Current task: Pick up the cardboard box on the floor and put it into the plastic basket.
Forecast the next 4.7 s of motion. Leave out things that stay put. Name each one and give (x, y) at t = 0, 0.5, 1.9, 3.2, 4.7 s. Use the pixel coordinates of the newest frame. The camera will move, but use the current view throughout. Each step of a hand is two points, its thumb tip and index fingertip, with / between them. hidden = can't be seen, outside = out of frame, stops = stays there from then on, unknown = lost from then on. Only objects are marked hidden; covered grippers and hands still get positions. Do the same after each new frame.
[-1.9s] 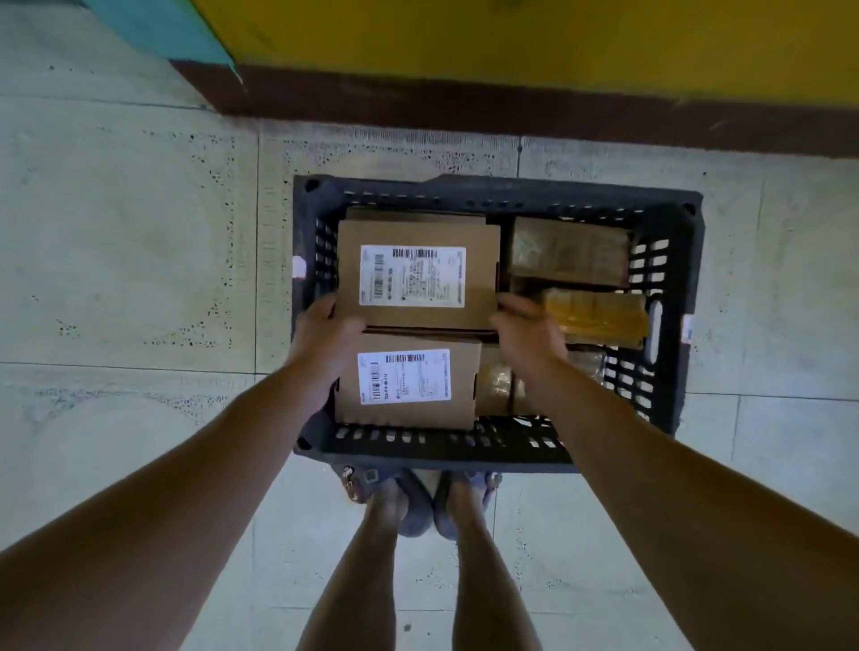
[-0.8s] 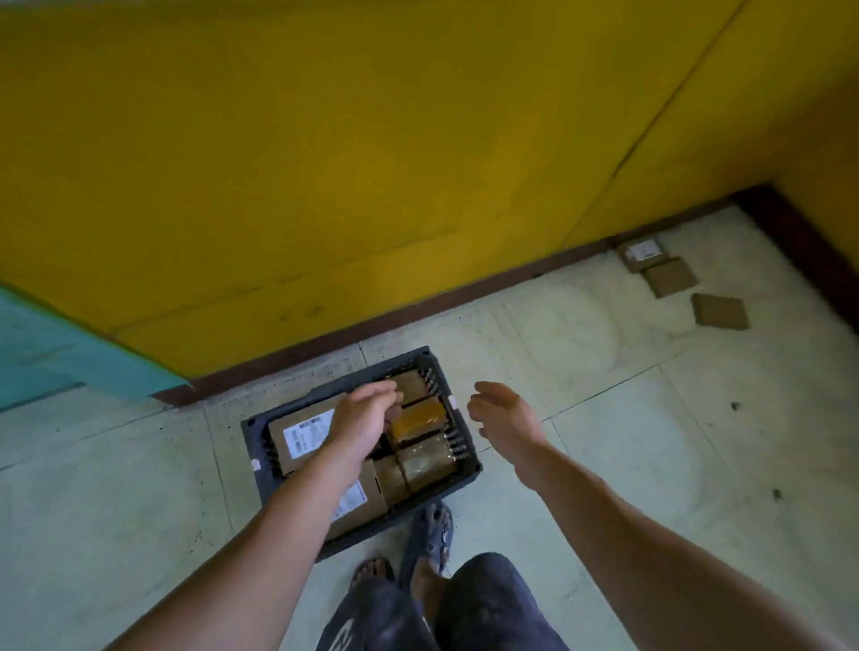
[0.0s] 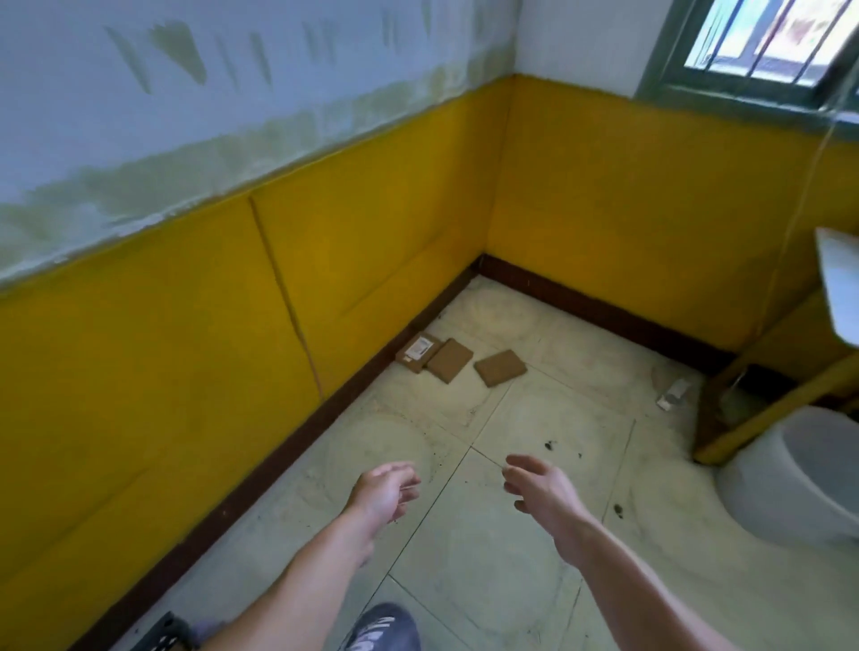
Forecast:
cardboard box with white label: (499, 368) (499, 368) (499, 368) (508, 270) (257, 611)
left hand: (406, 470)/(416, 464) (494, 300)/(499, 303) (499, 344)/(497, 346) (495, 263)/(493, 266) outside
right hand: (505, 472)/(503, 461) (558, 298)/(555, 300) (527, 334)/(528, 339) (532, 248)/(529, 252) (256, 515)/(252, 525)

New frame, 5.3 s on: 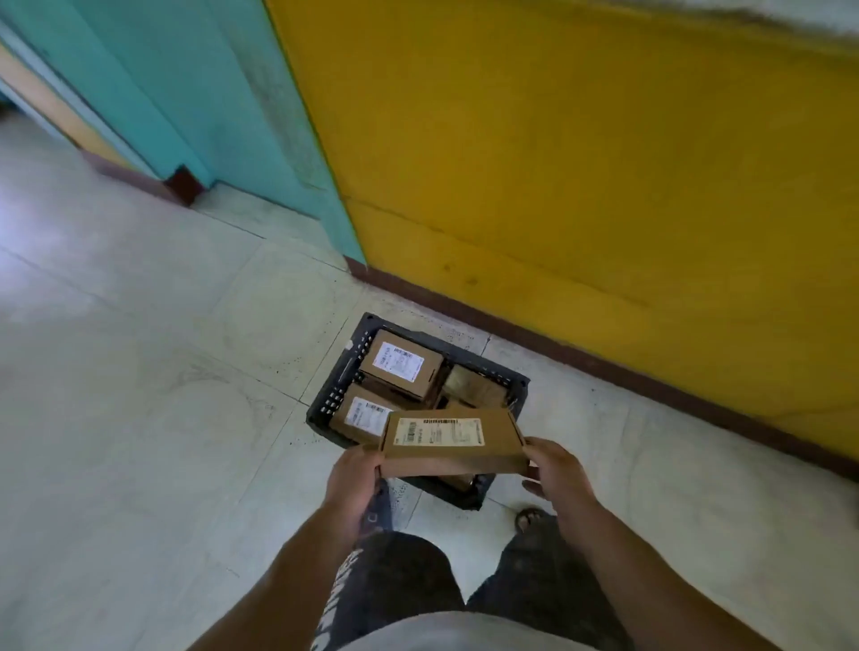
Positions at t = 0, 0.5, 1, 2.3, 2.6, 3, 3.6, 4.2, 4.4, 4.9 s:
cardboard box with white label: (452, 442) (426, 443) (441, 450) (442, 459) stops
left hand: (383, 452)/(389, 453) (388, 432)/(392, 428) (404, 443)/(407, 439) (530, 453)/(533, 456) (692, 529)/(688, 532) outside outside outside outside outside
right hand: (523, 444)/(518, 439) (463, 467)/(460, 459) (460, 482)/(458, 480) (572, 508)/(564, 503) outside/(747, 642) outside outside outside outside outside

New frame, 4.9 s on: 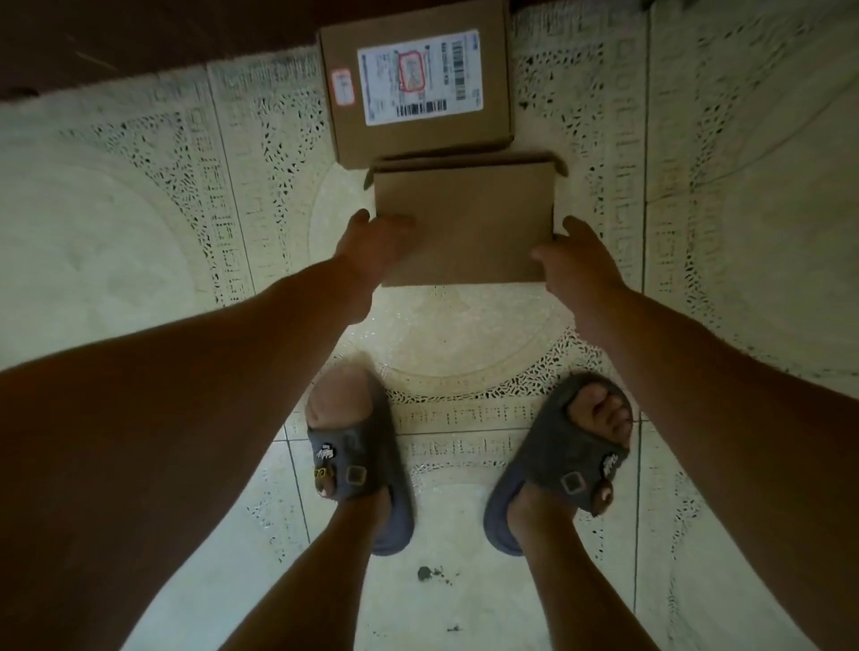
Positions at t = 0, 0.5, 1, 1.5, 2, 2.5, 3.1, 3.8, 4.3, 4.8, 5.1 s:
cardboard box with white label and small corner sticker: (464, 223) (477, 377) hidden hidden hidden hidden hidden outside outside outside outside

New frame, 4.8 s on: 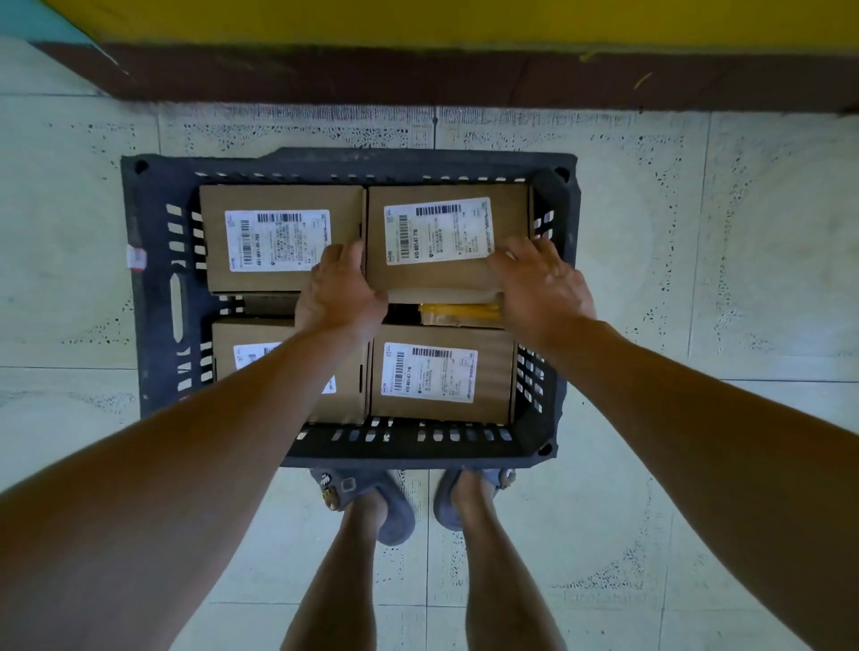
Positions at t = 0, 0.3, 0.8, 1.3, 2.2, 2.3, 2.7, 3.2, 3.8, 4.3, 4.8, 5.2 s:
left hand: (384, 290)/(364, 241) (411, 281)/(403, 260) unknown
right hand: (511, 290)/(489, 249) (551, 293)/(537, 269) unknown

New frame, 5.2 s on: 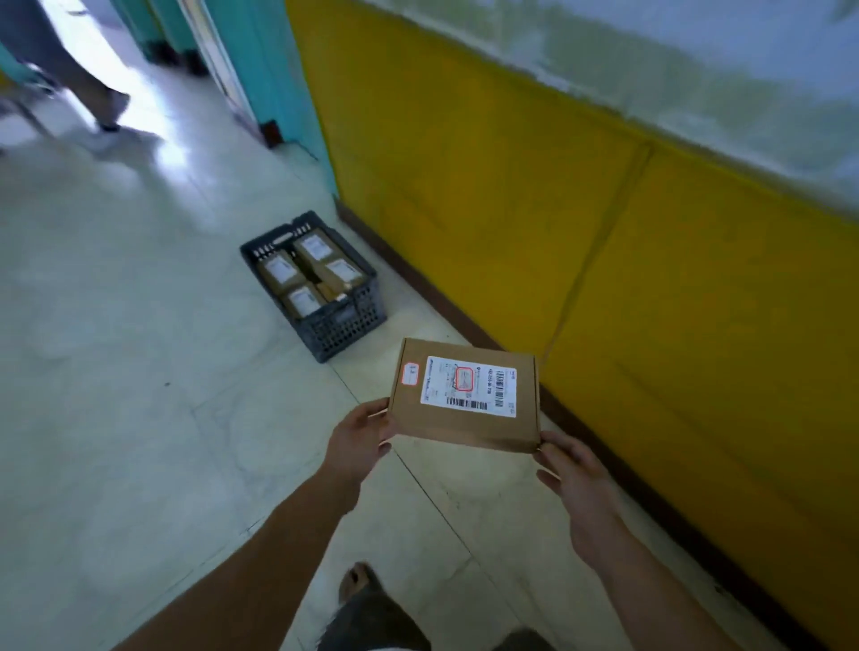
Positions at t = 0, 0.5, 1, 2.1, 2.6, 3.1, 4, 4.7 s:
cardboard box with red-marked label: (466, 393) (230, 287) (191, 199) (230, 178) (265, 239) (276, 270) stops
left hand: (390, 426)/(394, 410) (138, 311)/(140, 303) (121, 200)/(123, 199) (196, 152)/(206, 156) (241, 218)/(241, 221) (254, 249)/(258, 252) (284, 250)/(300, 244) (297, 254)/(314, 250)
right hand: (544, 447)/(538, 434) (286, 303)/(275, 295) (228, 197)/(222, 193) (214, 170)/(208, 163) (255, 239)/(251, 235) (270, 271)/(268, 278) (299, 257)/(313, 256) (320, 279)/(330, 271)

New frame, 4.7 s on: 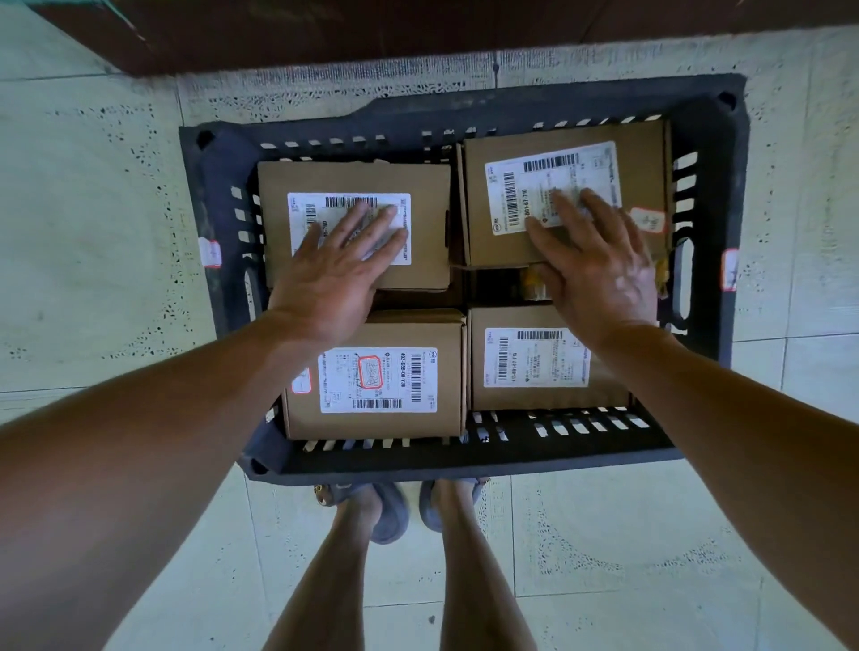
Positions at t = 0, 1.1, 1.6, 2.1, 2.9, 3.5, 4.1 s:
left hand: (370, 279)/(399, 217) (491, 271)/(511, 182) (482, 286)/(498, 181) (405, 271)/(404, 182) (407, 375)/(388, 299) (409, 376)/(388, 309) (376, 309)/(356, 239)
right hand: (544, 266)/(538, 221) (569, 291)/(598, 205) (579, 297)/(617, 220) (532, 270)/(525, 225) (497, 361)/(484, 304) (507, 369)/(486, 307) (493, 299)/(504, 233)

